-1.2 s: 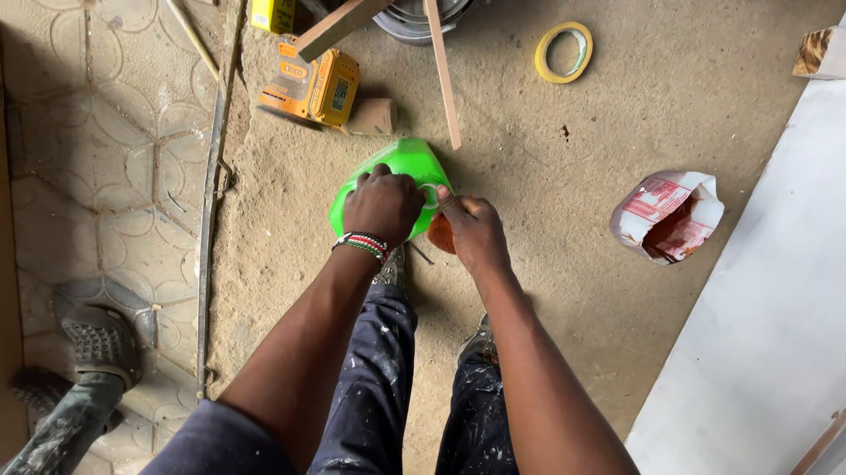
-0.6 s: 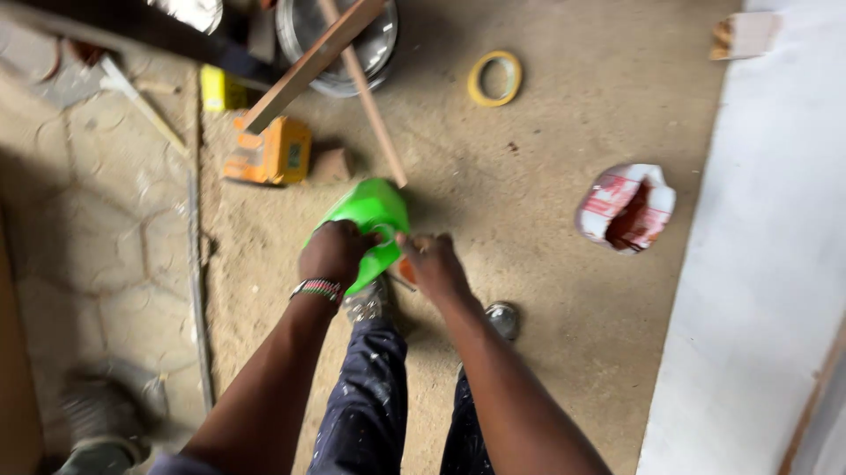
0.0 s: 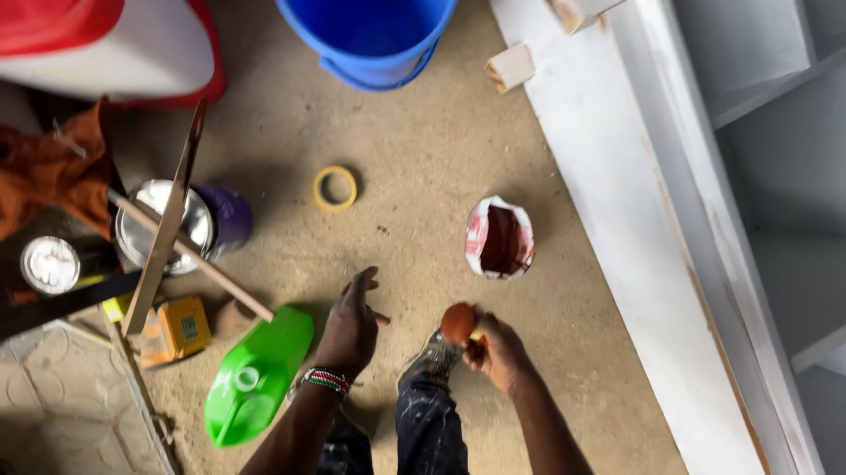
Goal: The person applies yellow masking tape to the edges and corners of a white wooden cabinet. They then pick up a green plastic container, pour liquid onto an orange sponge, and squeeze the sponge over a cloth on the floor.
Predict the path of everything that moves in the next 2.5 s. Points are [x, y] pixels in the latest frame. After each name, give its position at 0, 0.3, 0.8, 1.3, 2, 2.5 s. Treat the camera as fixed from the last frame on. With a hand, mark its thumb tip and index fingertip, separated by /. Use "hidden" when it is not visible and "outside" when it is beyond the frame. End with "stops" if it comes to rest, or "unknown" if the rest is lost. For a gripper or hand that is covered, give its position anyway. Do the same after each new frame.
orange sponge: [459, 323] [495, 291] [522, 256] [492, 235] [501, 236] [502, 240]
left hand: [365, 305]/[373, 266] [435, 284]/[456, 242] [506, 259]/[499, 250] [490, 234]/[479, 229] [487, 233]/[480, 233] [494, 227]/[498, 232]
right hand: [471, 308]/[465, 327] [506, 300]/[504, 304] [527, 256]/[530, 250] [493, 243]/[496, 233] [514, 242]/[508, 231] [518, 243]/[511, 237]

